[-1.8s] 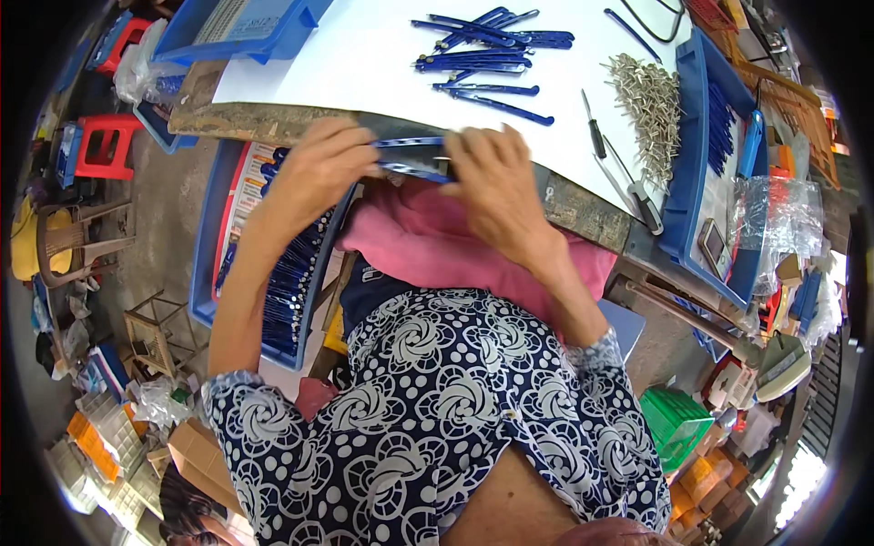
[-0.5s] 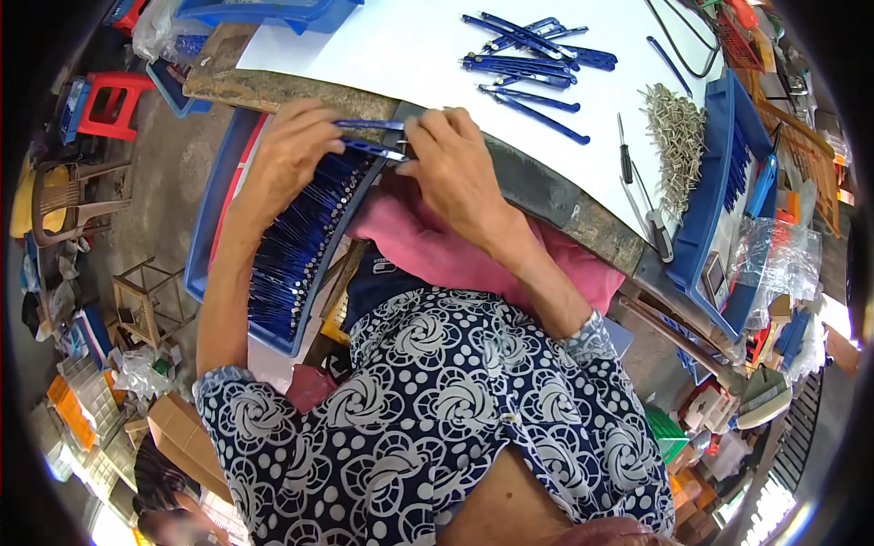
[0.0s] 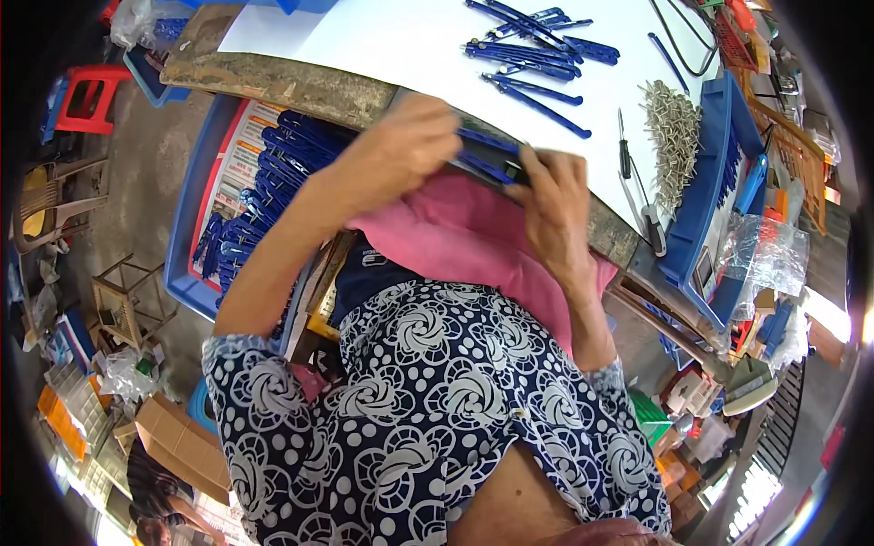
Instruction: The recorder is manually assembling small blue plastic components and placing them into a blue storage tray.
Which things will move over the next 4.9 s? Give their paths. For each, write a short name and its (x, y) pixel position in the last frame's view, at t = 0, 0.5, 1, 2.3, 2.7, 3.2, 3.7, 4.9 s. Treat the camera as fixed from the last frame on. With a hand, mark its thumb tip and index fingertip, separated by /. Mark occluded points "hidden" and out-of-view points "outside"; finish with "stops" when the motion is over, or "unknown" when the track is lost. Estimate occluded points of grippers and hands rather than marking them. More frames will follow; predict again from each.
blue two-arm plastic assembly with metal pin: (486, 154) (526, 175) (428, 143) (388, 124) (527, 172) (466, 146) (413, 128) (426, 123)
left hand: (436, 154)/(431, 148) (478, 175)/(481, 164) (390, 147)/(385, 139) (351, 127)/(351, 120) (494, 169)/(492, 159) (417, 142)/(423, 135) (360, 125)/(367, 118) (383, 121)/(387, 108)
right hand: (511, 185)/(517, 146) (548, 206)/(555, 166) (470, 175)/(477, 135) (434, 151)/(442, 129) (553, 203)/(566, 183) (501, 173)/(513, 154) (452, 150)/(461, 131) (455, 141)/(470, 130)

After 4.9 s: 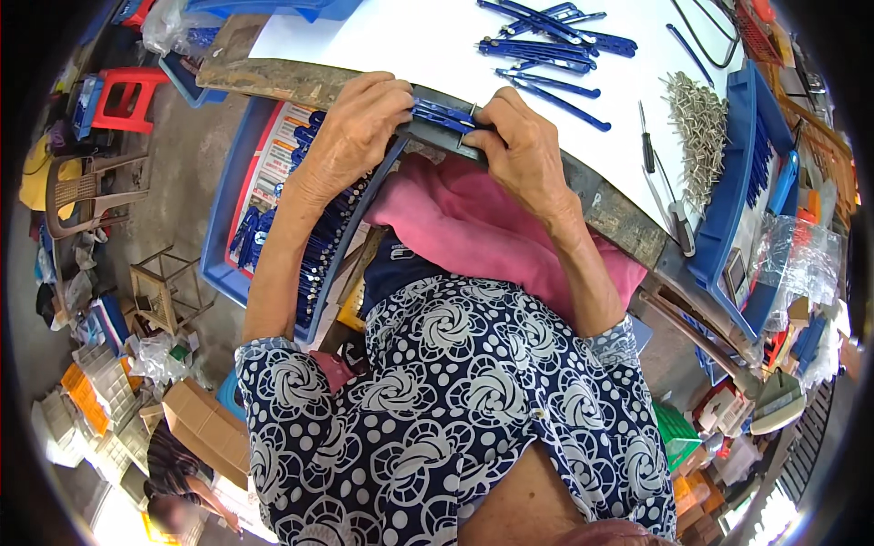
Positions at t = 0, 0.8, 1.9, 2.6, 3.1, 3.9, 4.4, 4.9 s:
blue two-arm plastic assembly with metal pin: (444, 117) (496, 152) (609, 135) (648, 130) (647, 137) (624, 159) (651, 132) (654, 116)
left hand: (403, 116)/(405, 103) (500, 185)/(499, 155) (610, 158)/(609, 147) (640, 149)/(639, 144) (639, 158)/(638, 152) (621, 177)/(616, 175) (644, 145)/(643, 141) (648, 130)/(645, 126)
right hand: (474, 135)/(487, 123) (525, 122)/(521, 108) (621, 129)/(616, 111) (658, 131)/(665, 111) (654, 125)/(659, 109) (630, 144)/(630, 131) (660, 121)/(664, 110) (665, 99)/(666, 92)

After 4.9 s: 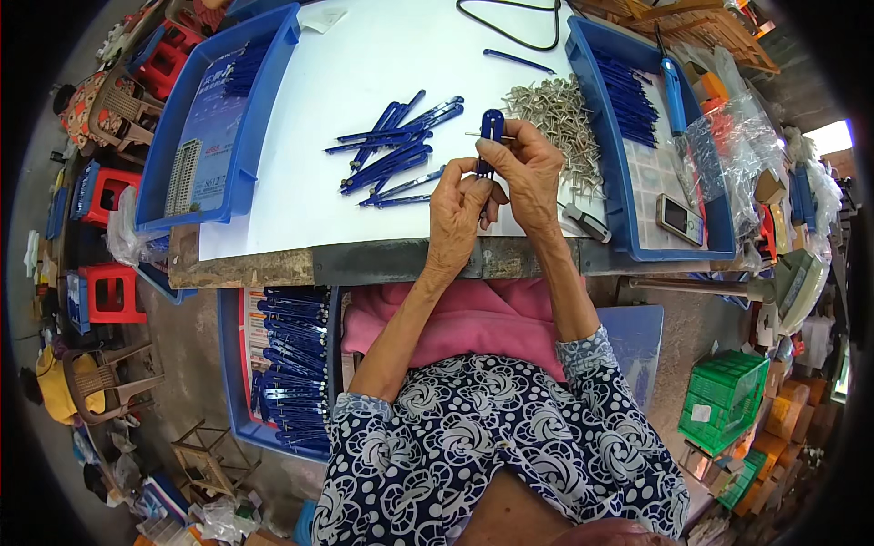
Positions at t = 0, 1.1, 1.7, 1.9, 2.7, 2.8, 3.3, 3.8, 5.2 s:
blue two-arm plastic assembly with metal pin: (488, 161) (488, 180) (485, 186) stops
left hand: (487, 178)/(489, 173) (489, 196)/(491, 195) (484, 202)/(485, 200) unknown
right hand: (484, 142)/(488, 132) (483, 150)/(496, 122) (478, 161)/(488, 133) (476, 158)/(485, 127) (471, 163)/(479, 132) (475, 158)/(482, 133) (478, 154)/(483, 135) (469, 162)/(479, 134) (489, 173)/(488, 148)

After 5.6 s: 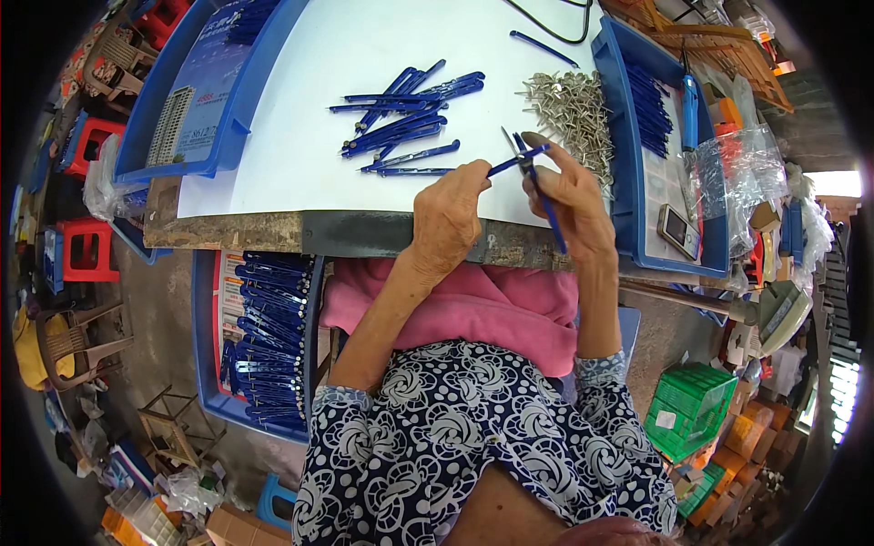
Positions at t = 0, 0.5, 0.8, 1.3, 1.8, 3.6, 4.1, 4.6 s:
blue two-arm plastic assembly with metal pin: (527, 172) (540, 191) (528, 165) (493, 172) (415, 239) (379, 227) (335, 222) (312, 223)
left hand: (478, 182)/(483, 173) (501, 200)/(503, 201) (509, 188)/(511, 189) (488, 201)/(488, 193) (396, 251)/(409, 245) (359, 210)/(352, 209) (318, 231)/(312, 205) (294, 233)/(293, 211)
right hand: (540, 177)/(526, 144) (567, 187)/(559, 168) (526, 186)/(524, 168) (496, 182)/(488, 176) (475, 227)/(469, 213) (420, 243)/(420, 224) (370, 234)/(369, 222) (336, 228)/(337, 218)

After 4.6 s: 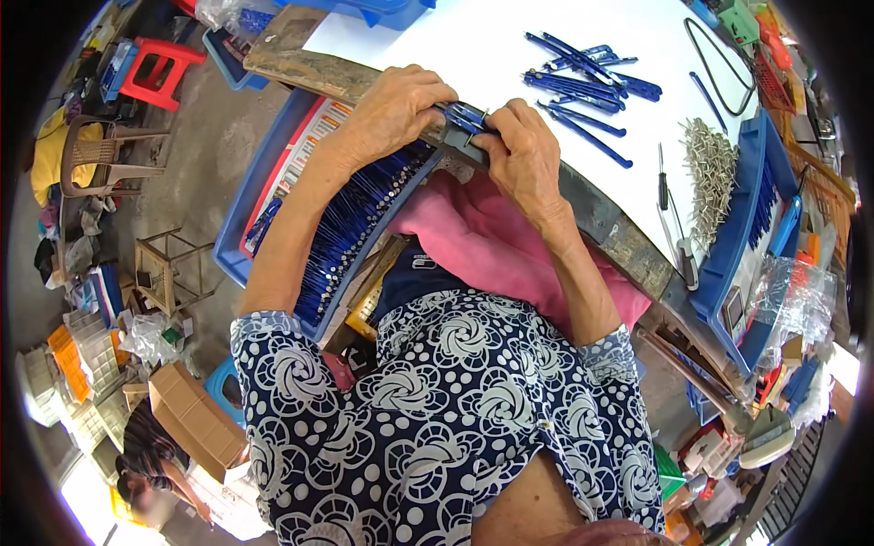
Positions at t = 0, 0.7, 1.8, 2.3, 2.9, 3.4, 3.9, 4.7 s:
blue two-arm plastic assembly with metal pin: (464, 119) (446, 140) (534, 130) (547, 131) (560, 137) (558, 139) (565, 145) (567, 146)
left hand: (439, 118)/(451, 98) (437, 164)/(435, 155) (547, 143)/(539, 133) (559, 144)/(551, 134) (567, 150)/(566, 141) (570, 150)/(565, 139) (571, 155)/(569, 147) (572, 162)/(571, 150)
right hand: (484, 137)/(495, 129) (480, 133)/(479, 114) (557, 103)/(545, 95) (572, 104)/(558, 100) (585, 114)/(573, 112) (583, 125)/(569, 116) (574, 125)/(571, 116) (576, 122)/(575, 137)

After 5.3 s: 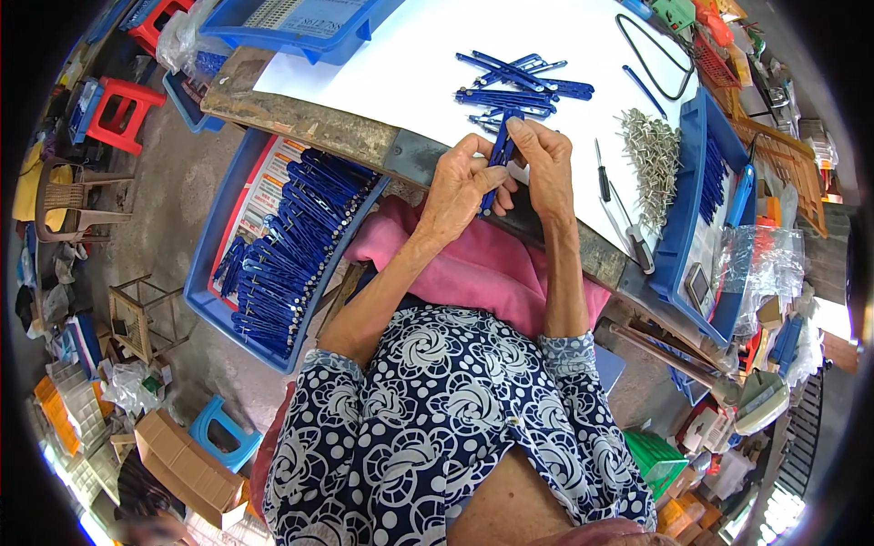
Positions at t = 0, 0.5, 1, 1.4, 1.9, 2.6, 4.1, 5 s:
blue two-arm plastic assembly with metal pin: (500, 158) (499, 158) (498, 157) (489, 153) (462, 165) (313, 214) hidden hidden
left hand: (505, 169)/(502, 162) (505, 170)/(501, 164) (504, 168)/(500, 162) (497, 165)/(493, 157) (469, 186)/(464, 174) (326, 227)/(322, 217) (218, 275)/(215, 262) (416, 164)/(435, 142)
right hand: (516, 121)/(510, 152) (511, 130)/(509, 145) (496, 141)/(495, 138) (487, 146)/(483, 132) (463, 152)/(460, 143) (442, 167)/(437, 168) (559, 157)/(562, 150) (553, 175)/(561, 166)

